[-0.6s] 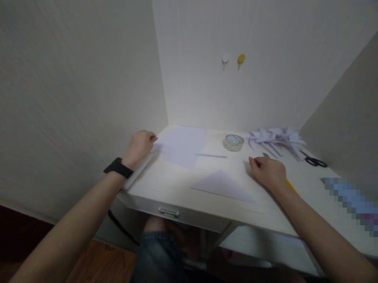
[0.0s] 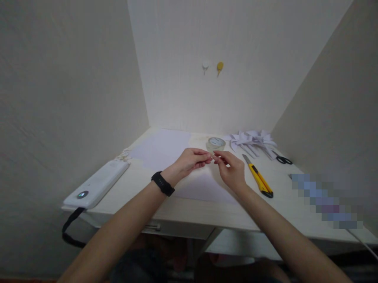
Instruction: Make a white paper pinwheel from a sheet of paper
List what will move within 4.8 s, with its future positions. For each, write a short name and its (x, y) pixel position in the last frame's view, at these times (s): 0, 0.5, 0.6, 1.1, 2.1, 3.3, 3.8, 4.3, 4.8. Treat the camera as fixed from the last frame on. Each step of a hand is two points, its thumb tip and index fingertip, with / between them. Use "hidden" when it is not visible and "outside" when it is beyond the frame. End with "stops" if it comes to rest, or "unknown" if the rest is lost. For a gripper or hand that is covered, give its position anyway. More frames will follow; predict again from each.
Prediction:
white square paper sheet with diagonal cuts: (202, 187) (202, 187) (202, 187) (202, 187) (202, 187) (210, 186) (207, 181) (207, 182) (207, 162)
small fastening pin: (213, 156) (217, 163) (217, 163) (215, 162) (216, 162) (217, 167) (211, 168) hidden hidden
left hand: (213, 157)/(211, 156) (218, 163)/(217, 163) (219, 164)/(217, 164) (219, 162)/(216, 161) (218, 162)/(215, 162) (208, 188)/(205, 168) (210, 176)/(203, 166) (207, 171)/(199, 166) (202, 156)/(200, 160)
right hand: (216, 157)/(211, 155) (218, 160)/(216, 161) (218, 160)/(217, 162) (218, 160)/(217, 164) (217, 162)/(216, 165) (217, 165)/(220, 164) (212, 168)/(215, 169) (210, 174)/(216, 175) (219, 156)/(222, 161)

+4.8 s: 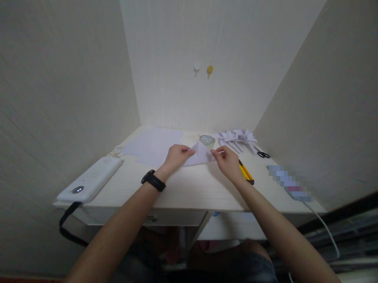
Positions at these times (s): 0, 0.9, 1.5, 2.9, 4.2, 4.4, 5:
white square paper sheet with diagonal cuts: (200, 156) (205, 160) (206, 162) (201, 157) (198, 154) stops
yellow utility knife: (245, 171) (245, 171) (245, 171) (245, 171) (235, 159) (228, 160) (220, 164)
left hand: (195, 151)/(193, 155) (206, 160)/(202, 161) (204, 156)/(205, 146) (198, 155)/(198, 149) (192, 154)/(192, 148) stops
right hand: (210, 151)/(213, 156) (210, 152)/(212, 161) (217, 154)/(216, 159) (211, 162)/(218, 170) (235, 165)/(238, 159) (232, 168)/(231, 157) (227, 170)/(222, 161)

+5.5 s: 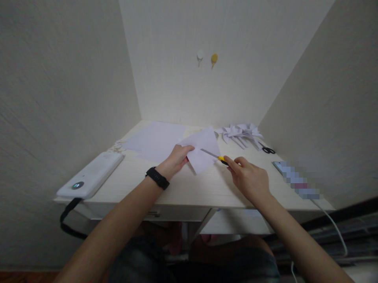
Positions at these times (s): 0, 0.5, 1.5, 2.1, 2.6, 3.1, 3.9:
yellow utility knife: (224, 160) (224, 160) (222, 158) (218, 160) (227, 174) (237, 174) (246, 162)
right hand: (231, 167)/(225, 158) (231, 167)/(225, 158) (230, 166)/(223, 156) (220, 169)/(218, 158) (215, 162)/(215, 171) (229, 163)/(225, 172) (246, 165)/(249, 166)

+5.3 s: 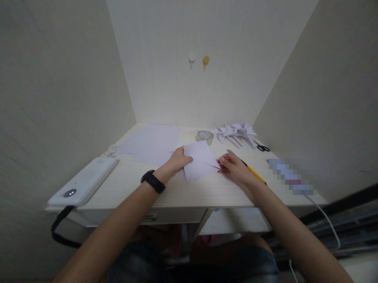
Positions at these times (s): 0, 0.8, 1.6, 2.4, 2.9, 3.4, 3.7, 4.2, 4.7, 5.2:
white square paper sheet with diagonal cuts: (200, 160) (200, 168) (201, 175) stops
left hand: (192, 161)/(194, 153) (209, 167)/(207, 168) (209, 163)/(208, 166) (209, 164)/(209, 169) (209, 165)/(210, 170) (208, 163)/(208, 168) (209, 164)/(207, 169) (208, 164)/(209, 160) (206, 164)/(211, 158) (209, 164)/(209, 167)
right hand: (218, 158)/(221, 162) (215, 158)/(216, 161) (212, 165)/(212, 161) (210, 168)/(212, 160) (211, 170)/(211, 162) (215, 160)/(216, 160) (220, 162)/(219, 156) (220, 162)/(223, 158) (214, 162)/(218, 160) (213, 162)/(216, 161)

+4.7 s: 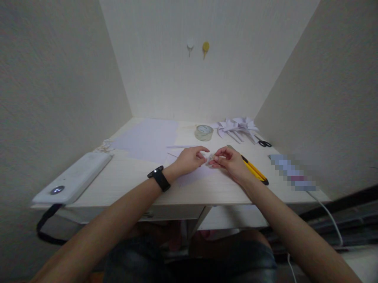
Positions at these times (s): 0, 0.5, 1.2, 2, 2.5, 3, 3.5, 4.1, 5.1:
white square paper sheet with diagonal cuts: (197, 171) (197, 173) (197, 173) (197, 167) (193, 161) (195, 163) stops
left hand: (205, 160)/(209, 154) (207, 160)/(207, 163) (205, 161)/(205, 166) (208, 156)/(207, 160) (200, 148)/(200, 150) stops
right hand: (213, 158)/(217, 156) (211, 158)/(215, 156) (214, 158)/(213, 153) (216, 157)/(216, 153) (205, 141)/(206, 141) (206, 144)/(210, 143) (204, 147)/(206, 144) (204, 147)/(204, 144) (203, 150)/(202, 147)

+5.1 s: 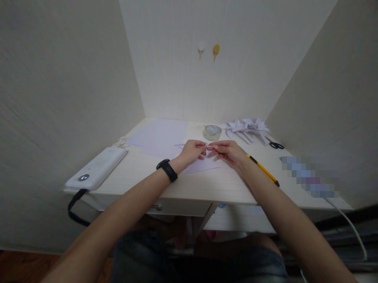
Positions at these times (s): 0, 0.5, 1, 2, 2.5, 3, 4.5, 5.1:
white square paper sheet with diagonal cuts: (201, 162) (201, 162) (201, 162) (202, 163) (202, 163) (202, 163) (206, 163) (207, 167)
left hand: (209, 147)/(210, 149) (209, 148)/(210, 149) (208, 149)/(210, 151) (206, 150)/(210, 150) (207, 149)/(209, 149) (206, 149)/(208, 151) (208, 150)/(207, 146) (202, 152)/(203, 146)
right hand: (212, 148)/(210, 145) (210, 151)/(210, 148) (210, 153)/(209, 149) (209, 153)/(208, 147) (209, 153)/(209, 146) (210, 153)/(211, 148) (221, 153)/(219, 150) (222, 155)/(217, 148)

